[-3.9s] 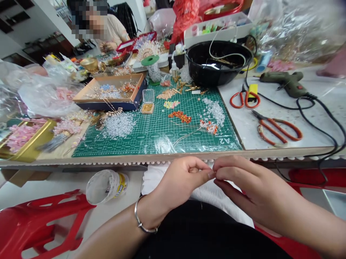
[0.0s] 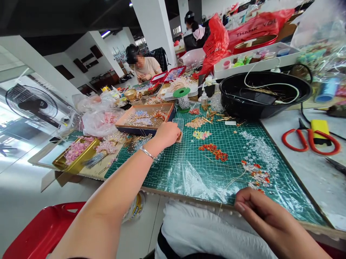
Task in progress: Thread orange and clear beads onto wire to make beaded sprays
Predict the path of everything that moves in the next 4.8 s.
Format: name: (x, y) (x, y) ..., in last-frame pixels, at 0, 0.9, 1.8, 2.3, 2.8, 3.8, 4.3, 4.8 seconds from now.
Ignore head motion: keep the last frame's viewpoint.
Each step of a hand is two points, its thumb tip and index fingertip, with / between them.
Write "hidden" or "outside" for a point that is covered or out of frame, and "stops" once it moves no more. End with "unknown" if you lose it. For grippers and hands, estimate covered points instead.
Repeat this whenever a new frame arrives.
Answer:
left hand: (180, 137)/(180, 131) (202, 149)/(201, 150) outside unknown
right hand: (236, 203)/(239, 215) (294, 254)/outside unknown

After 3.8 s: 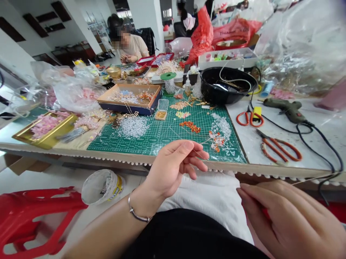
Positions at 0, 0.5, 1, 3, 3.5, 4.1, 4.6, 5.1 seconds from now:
large red-handled scissors: (277, 147) (277, 147) (277, 147) (304, 213) (295, 173) (287, 139) stops
thin gold wire: (297, 183) (248, 198) (259, 202) (266, 166) (259, 171) (239, 157) (245, 166) (234, 150)
left hand: (194, 141)/(200, 151) (185, 126)/(188, 135) (217, 133)/(218, 143) (267, 183)/(259, 196) (270, 188)/(252, 200) (245, 161)/(244, 177) (265, 171)/(251, 187) (224, 147)/(230, 140)

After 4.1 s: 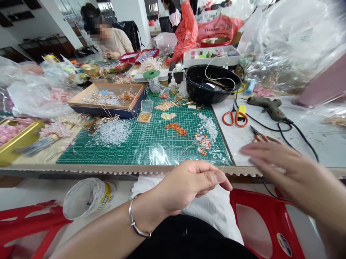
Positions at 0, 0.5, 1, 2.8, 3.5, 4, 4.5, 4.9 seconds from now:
thin gold wire: (223, 169) (229, 182) (218, 160) hidden hidden (222, 189) (228, 199) (226, 197)
left hand: (229, 175)/(229, 193) (251, 193)/(236, 208) (206, 160)/(213, 150) (167, 127)/(168, 128) (169, 125)/(170, 126) (236, 201)/(217, 195) (229, 200)/(212, 191) (230, 199)/(216, 190)
right hand: (252, 158)/(239, 155) (232, 181)/(227, 188) (227, 162)/(229, 174) unknown

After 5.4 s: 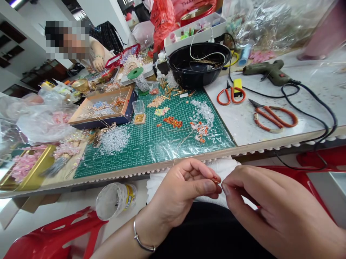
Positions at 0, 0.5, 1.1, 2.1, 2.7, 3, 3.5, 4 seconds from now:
thin gold wire: (222, 184) (218, 183) (214, 184) hidden (222, 170) (219, 180) (217, 183) (218, 174)
small orange bead: (216, 179) (214, 181) hidden hidden (224, 163) (222, 170) (220, 173) hidden
left hand: (224, 188)/(210, 180) (226, 196)/(210, 180) (208, 187)/(206, 194) (193, 111)/(194, 114) (213, 166)/(204, 164) (217, 181)/(207, 174) (217, 184)/(217, 182) (216, 175)/(211, 179)
right hand: (230, 187)/(233, 203) (227, 188)/(221, 193) (222, 192)/(227, 199) (221, 156)/(227, 172) (226, 174)/(230, 188) (224, 181)/(230, 198) (221, 184)/(226, 201) (218, 176)/(216, 179)

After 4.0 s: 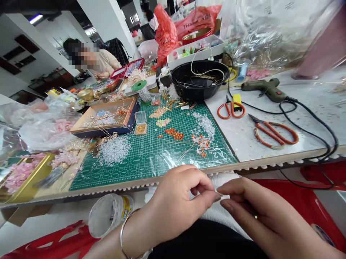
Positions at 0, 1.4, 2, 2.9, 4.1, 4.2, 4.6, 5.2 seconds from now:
thin gold wire: (222, 196) (229, 196) (227, 208) (221, 198) hidden hidden (232, 211) (228, 217)
small orange bead: hidden (228, 186) (226, 195) hidden hidden hidden (234, 194) (228, 197)
left hand: (220, 197)/(215, 201) (211, 188)/(207, 185) (228, 219)/(209, 199) (225, 202)/(215, 188) (186, 120)/(189, 116) (191, 141)/(195, 138) (218, 206)/(213, 203) (220, 215)/(213, 210)
right hand: (222, 198)/(220, 201) (235, 199)/(239, 217) (232, 214)/(237, 234) (221, 201)/(215, 199) (231, 186)/(234, 197) (232, 189)/(233, 198) (238, 218)/(239, 233) (234, 227)/(233, 234)

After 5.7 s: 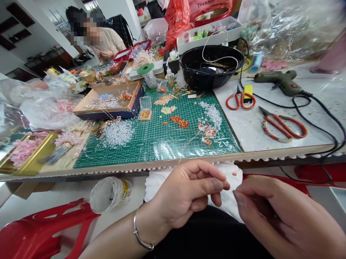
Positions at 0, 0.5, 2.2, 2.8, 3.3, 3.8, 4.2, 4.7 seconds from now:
thin gold wire: (232, 189) (232, 184) (243, 203) (237, 162) (229, 167) (217, 164) (219, 166) (207, 224)
small orange bead: (235, 173) (241, 171) hidden (241, 149) (232, 153) (216, 141) (219, 147) (208, 158)
left hand: (231, 185)/(221, 181) (243, 186)/(230, 182) (231, 209)/(225, 211) (245, 171)/(243, 172) (242, 173)/(237, 177) (217, 157)/(218, 163) (222, 163)/(220, 167) (219, 176)/(213, 179)
right hand: (239, 194)/(238, 201) (237, 189)/(231, 193) (268, 199)/(271, 211) (218, 184)/(209, 171) (225, 189)/(217, 195) (239, 195)/(233, 197) (233, 190)/(229, 193) unknown

